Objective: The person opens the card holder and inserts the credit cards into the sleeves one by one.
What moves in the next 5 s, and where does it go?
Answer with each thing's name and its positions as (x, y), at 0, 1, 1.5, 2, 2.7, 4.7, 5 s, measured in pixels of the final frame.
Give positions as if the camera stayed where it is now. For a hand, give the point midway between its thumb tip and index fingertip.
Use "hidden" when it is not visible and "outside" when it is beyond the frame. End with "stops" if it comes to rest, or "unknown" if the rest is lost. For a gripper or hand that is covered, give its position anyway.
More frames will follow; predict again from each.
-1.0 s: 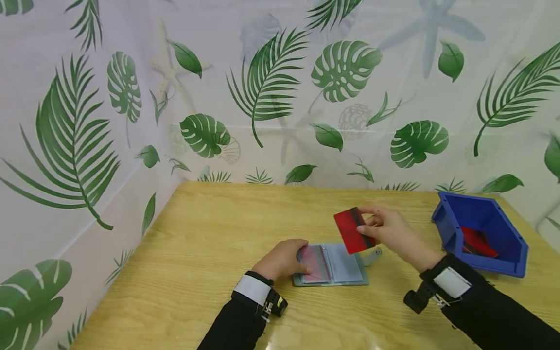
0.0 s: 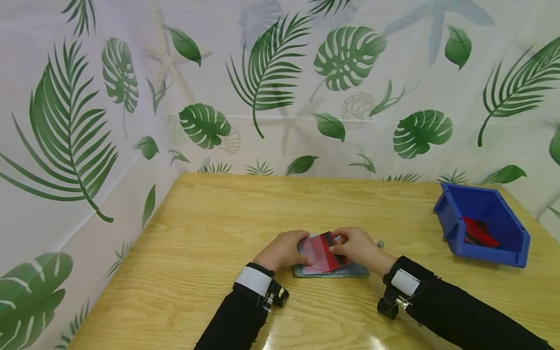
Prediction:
red card with black stripe: (326, 253) (311, 256) (308, 255) (319, 259) (302, 268) stops
right hand: (334, 238) (331, 240) (326, 239) (334, 243) (398, 217) (468, 226) (472, 221)

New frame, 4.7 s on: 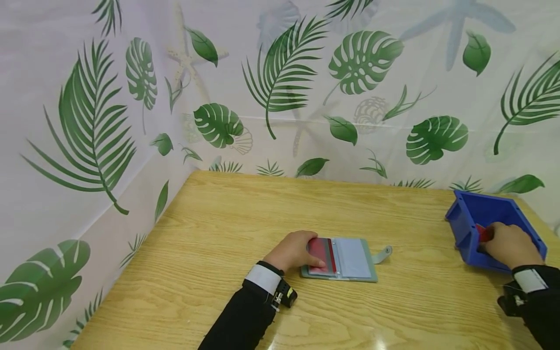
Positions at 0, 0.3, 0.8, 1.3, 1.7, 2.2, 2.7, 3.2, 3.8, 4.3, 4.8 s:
light green card holder: (339, 260) (338, 260) (339, 259) (332, 262) (320, 265) (320, 265) (319, 259) stops
red card with black stripe: (483, 233) (486, 227) (502, 210) (417, 201) (357, 226) (324, 242) (302, 240) (302, 251) (301, 245) (312, 249) (321, 253)
left hand: (327, 244) (327, 243) (327, 243) (321, 246) (321, 224) (322, 229) (304, 223) (303, 233) (300, 232) (310, 235) (317, 239)
right hand: (481, 234) (486, 230) (498, 206) (420, 188) (365, 215) (338, 234) (339, 245) (339, 251) stops

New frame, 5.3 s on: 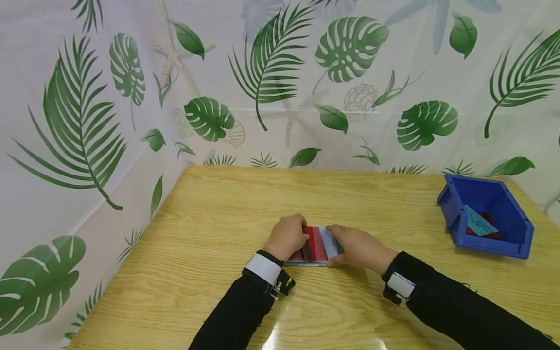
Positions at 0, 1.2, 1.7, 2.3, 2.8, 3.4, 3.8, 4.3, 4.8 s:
light green card holder: (313, 247) (305, 238) (304, 238) (314, 247) (309, 246) (321, 241) stops
red card with black stripe: (312, 244) (334, 245) (331, 245) (327, 245) (327, 245) (339, 241) (340, 239) (330, 234) (313, 232)
left hand: (313, 227) (334, 234) (335, 232) (319, 235) (300, 240) (311, 238) stops
right hand: (331, 240) (331, 242) (332, 242) (331, 241) (330, 240) (341, 238) (339, 235) (329, 227) (317, 232)

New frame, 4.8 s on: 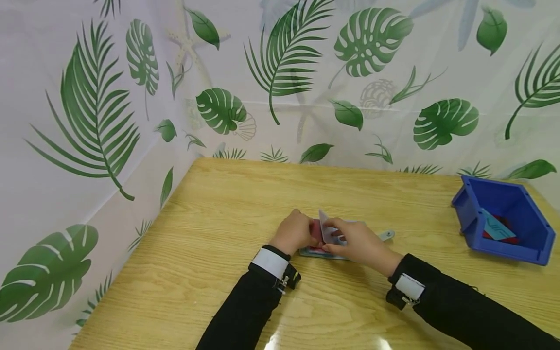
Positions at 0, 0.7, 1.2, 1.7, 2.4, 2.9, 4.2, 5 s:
left hand: (321, 233) (316, 223) (320, 224) stops
right hand: (329, 230) (333, 237) (333, 238) (333, 240) (388, 217) unknown

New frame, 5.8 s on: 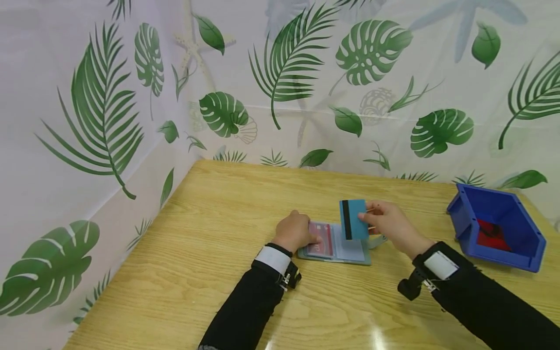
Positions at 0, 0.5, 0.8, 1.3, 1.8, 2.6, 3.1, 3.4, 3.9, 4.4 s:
teal card with black stripe: (354, 220) (347, 235) (345, 240) (338, 239) (333, 239) (328, 239) (328, 239) (327, 239) (322, 239) (321, 238)
right hand: (363, 209) (357, 227) (352, 227) (346, 227) (341, 228) (337, 230) (344, 225) (342, 224) (335, 223) (331, 221)

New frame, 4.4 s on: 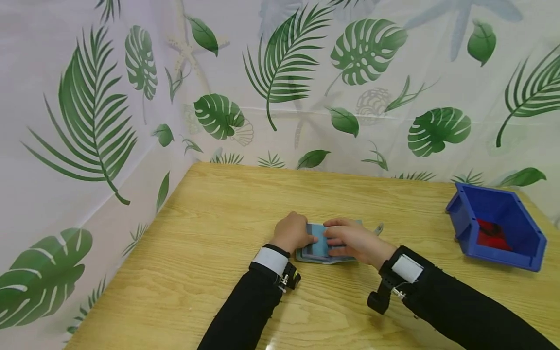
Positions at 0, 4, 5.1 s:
left hand: (317, 231) (319, 233) (334, 224)

